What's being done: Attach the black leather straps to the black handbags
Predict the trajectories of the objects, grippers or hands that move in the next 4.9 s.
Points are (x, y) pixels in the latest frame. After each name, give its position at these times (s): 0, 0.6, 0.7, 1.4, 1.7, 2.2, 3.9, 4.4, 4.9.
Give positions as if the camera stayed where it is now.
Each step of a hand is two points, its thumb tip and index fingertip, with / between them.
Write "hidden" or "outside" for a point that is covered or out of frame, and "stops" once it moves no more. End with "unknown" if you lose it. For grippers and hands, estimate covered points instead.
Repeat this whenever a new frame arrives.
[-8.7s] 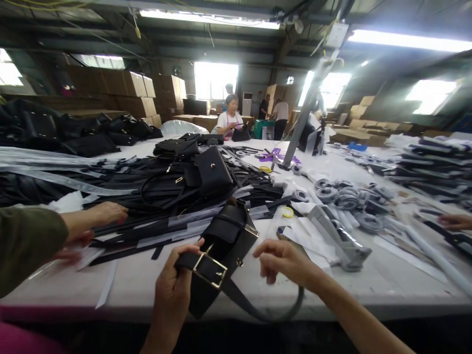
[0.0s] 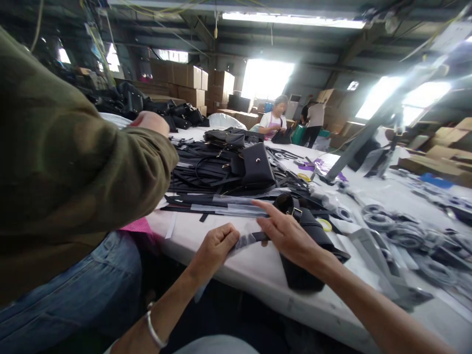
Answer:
black strap with gold buckle: (257, 237) (261, 253) (263, 250) (259, 252) (256, 254) (248, 274) (337, 302) (382, 263) (432, 221)
clear plastic strap sleeve: (235, 246) (253, 257) (243, 265) (231, 271) (233, 264) (240, 279) (299, 243) (274, 265) (327, 242)
left hand: (243, 232)/(237, 249) (269, 235)/(266, 249) (268, 230)/(268, 242) (222, 260)/(227, 280) (229, 259)/(227, 278) (235, 274)/(232, 289) (258, 277)/(273, 277) unknown
right hand: (261, 221)/(252, 206) (259, 217)/(254, 209) (259, 216)/(254, 208) (264, 222)/(261, 216) (276, 226)/(269, 226) (259, 269)/(268, 272) (334, 201)/(323, 184) unknown

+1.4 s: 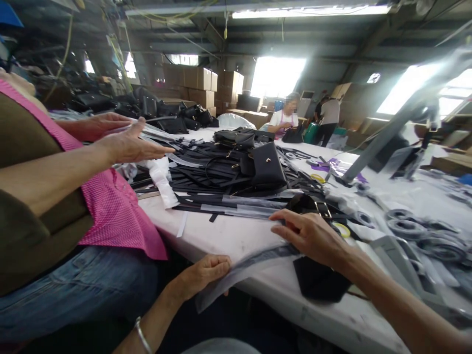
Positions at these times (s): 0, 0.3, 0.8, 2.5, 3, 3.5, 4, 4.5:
black leather handbag: (319, 258) (319, 258) (319, 258) (319, 258) (319, 258) (319, 258) (324, 240) (307, 245)
black strap with gold buckle: (269, 256) (266, 258) (257, 278) (359, 318) (415, 278) outside (436, 254) (387, 259)
clear plastic strap sleeve: (240, 272) (242, 265) (249, 281) (311, 247) (284, 269) (344, 248) (366, 244) (389, 276)
left hand: (231, 262)/(236, 283) (238, 261)/(235, 281) (244, 277)/(241, 292) (270, 285)/(286, 286) unknown
right hand: (274, 225)/(271, 219) (287, 229)/(280, 229) (269, 274)/(279, 278) (352, 204)/(340, 185) unknown

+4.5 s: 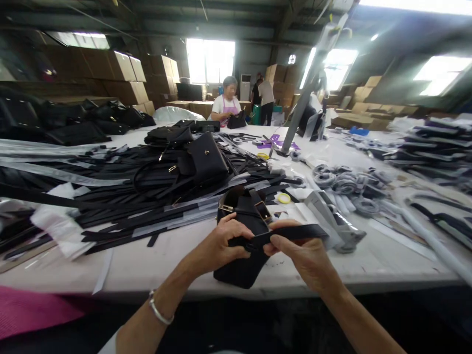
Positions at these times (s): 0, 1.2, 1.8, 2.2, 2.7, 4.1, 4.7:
black leather handbag: (242, 241) (234, 234) (231, 236) (232, 236) (230, 237) (236, 247) (235, 252)
black strap with gold buckle: (299, 232) (267, 230) (267, 240) (267, 247) hidden (281, 216) (273, 214)
clear plastic strap sleeve: (319, 224) (309, 210) (312, 217) (314, 221) hidden (292, 216) (291, 206)
left hand: (248, 253)/(254, 241) (234, 262)/(244, 245) (231, 262)/(242, 246) (236, 263)/(243, 250) (235, 259)/(240, 249) (240, 236)/(237, 245) (240, 242)/(248, 235)
right hand: (271, 236)/(271, 229) (253, 223)/(268, 236) unknown

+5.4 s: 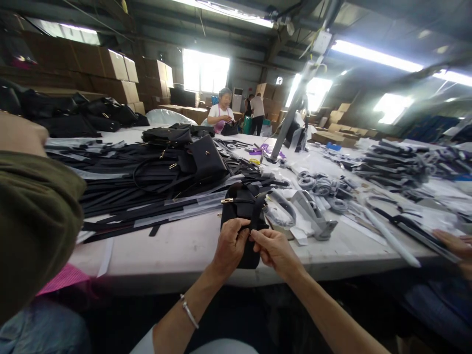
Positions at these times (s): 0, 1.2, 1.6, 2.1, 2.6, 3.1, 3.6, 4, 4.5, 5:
black strap with gold buckle: (258, 211) (255, 238) (248, 258) (266, 227) (266, 210) (269, 217) (271, 225) (278, 230) (277, 225) (277, 221)
clear plastic strap sleeve: (279, 208) (270, 224) (262, 224) (265, 228) (266, 210) (267, 224) (268, 229) (274, 230) (274, 226) (274, 225)
left hand: (246, 230)/(251, 226) (242, 236)/(251, 232) (245, 238)/(254, 235) (255, 246)/(257, 242) (257, 245)/(260, 242) (240, 191)/(245, 189) (255, 199)/(261, 199) (258, 199)/(261, 201) (255, 199)/(258, 200) (254, 201)/(258, 200)
right hand: (253, 229)/(254, 242) (242, 262)/(240, 270) (238, 299)/(237, 310) (271, 200)/(273, 211) (267, 162)/(267, 163) (260, 189)/(256, 200) (263, 206)/(268, 221) (270, 207)/(267, 217) (261, 204)/(262, 208) (261, 197)/(261, 200)

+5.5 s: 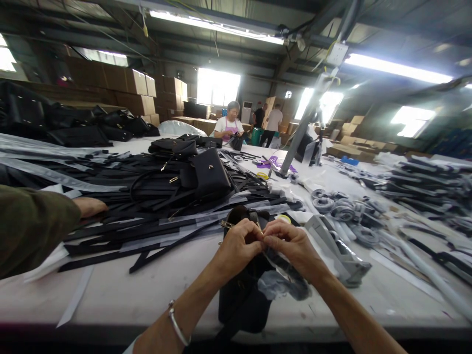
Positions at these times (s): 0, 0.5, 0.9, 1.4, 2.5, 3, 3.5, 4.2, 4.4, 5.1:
black leather handbag: (245, 280) (244, 280) (244, 280) (244, 279) (244, 276) (242, 275) (243, 272) (246, 270) (246, 270) (252, 261)
black strap with gold buckle: (291, 275) (285, 273) (283, 269) (285, 268) (282, 256) (283, 263) (281, 260) (283, 257) (285, 258) (278, 256)
clear plastic strap sleeve: (289, 278) (285, 275) (283, 272) (285, 271) (282, 260) (283, 265) (281, 260) (283, 257) (285, 258) (274, 242)
left hand: (264, 244)/(262, 245) (254, 235)/(255, 239) (248, 234)/(253, 225) (252, 240)/(255, 239) (253, 228)/(249, 230) (250, 227)/(252, 229) (251, 216)/(253, 212) (248, 208)/(251, 203) (248, 208)/(251, 204) (253, 281)/(259, 273)
right hand: (264, 237)/(266, 241) (263, 226)/(263, 229) (264, 229)/(262, 226) (266, 236)/(260, 232) (264, 223)/(264, 219) (262, 216)/(259, 214) (262, 219)/(258, 222) (256, 212)/(252, 211) (255, 214)/(252, 211) (286, 257)/(284, 277)

